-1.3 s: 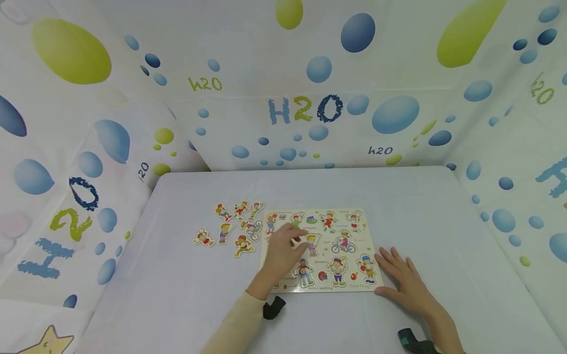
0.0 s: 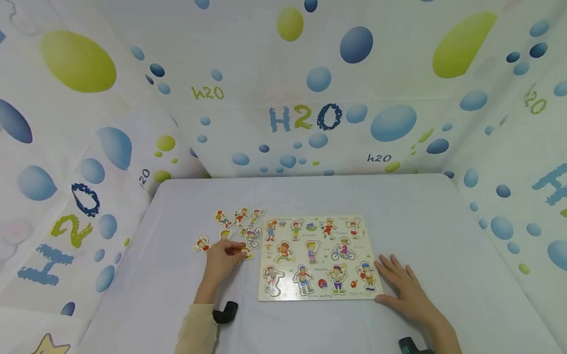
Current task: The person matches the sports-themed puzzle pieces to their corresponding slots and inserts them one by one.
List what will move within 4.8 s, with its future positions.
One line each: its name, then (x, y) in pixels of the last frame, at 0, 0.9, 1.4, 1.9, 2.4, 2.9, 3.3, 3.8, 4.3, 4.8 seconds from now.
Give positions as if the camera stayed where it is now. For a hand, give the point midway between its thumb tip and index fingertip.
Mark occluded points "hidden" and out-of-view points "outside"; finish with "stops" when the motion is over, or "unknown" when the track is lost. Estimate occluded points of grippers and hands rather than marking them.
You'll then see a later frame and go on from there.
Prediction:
running child puzzle piece: (244, 252) (244, 252) (243, 250) (263, 245) (281, 247) (286, 252) stops
left hand: (238, 250) (238, 251) (237, 248) (257, 244) (274, 245) (281, 249) (281, 252) (282, 252) (282, 251) (244, 231)

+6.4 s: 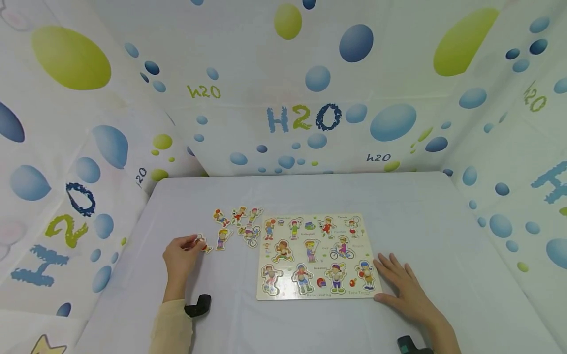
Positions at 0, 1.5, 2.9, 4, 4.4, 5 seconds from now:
small child in red shorts puzzle piece: (201, 244) (203, 244) (281, 211) (349, 219) (353, 226) (354, 227)
left hand: (193, 239) (195, 243) (277, 208) (341, 218) (345, 227) (342, 227)

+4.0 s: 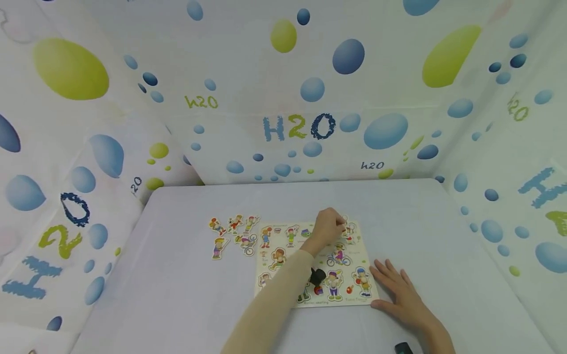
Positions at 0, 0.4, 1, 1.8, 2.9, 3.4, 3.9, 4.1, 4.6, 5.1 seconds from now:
left hand: (337, 224) (341, 233) (339, 234) (340, 232) (297, 205) (247, 206) (215, 224) (211, 231) (211, 240) (213, 246)

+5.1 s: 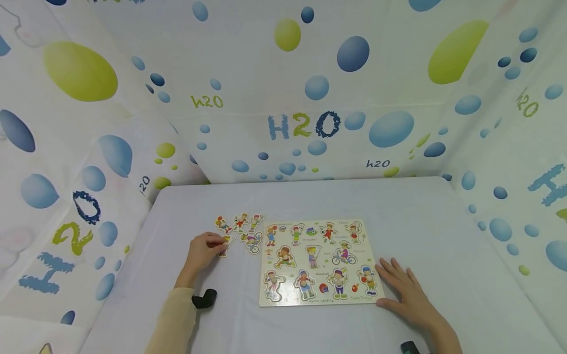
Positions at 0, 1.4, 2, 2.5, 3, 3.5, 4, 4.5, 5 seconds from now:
golfer in purple puzzle piece: (225, 246) (243, 237) (284, 236) (310, 245) (314, 252) stops
left hand: (219, 244) (239, 234) (280, 234) (305, 242) (309, 249) (310, 255) (309, 256) (309, 256) (305, 248)

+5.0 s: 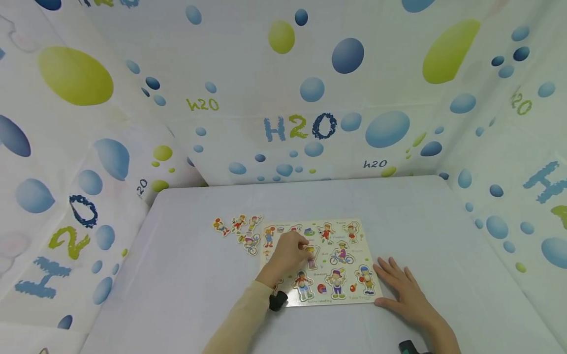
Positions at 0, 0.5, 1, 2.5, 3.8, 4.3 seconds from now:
cyclist puzzle piece: (250, 243) (250, 243) (250, 243) (249, 243) (312, 230) (335, 245)
left hand: (303, 249) (258, 231) (242, 236) (243, 239) (304, 232) (327, 241)

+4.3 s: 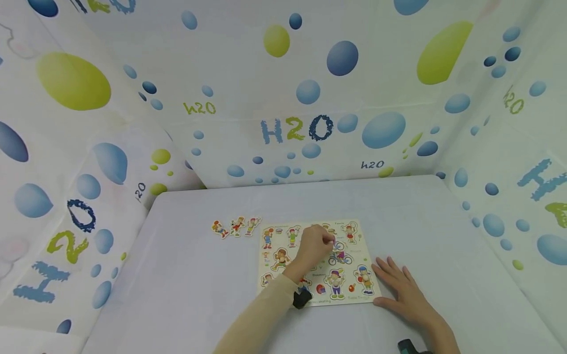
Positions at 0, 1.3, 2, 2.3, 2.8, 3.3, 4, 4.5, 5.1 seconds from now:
cyclist puzzle piece: (333, 245) (340, 255) stops
left hand: (325, 241) (334, 256) (334, 256) (332, 258) (323, 235) (269, 216) (215, 213) (209, 223) (213, 227)

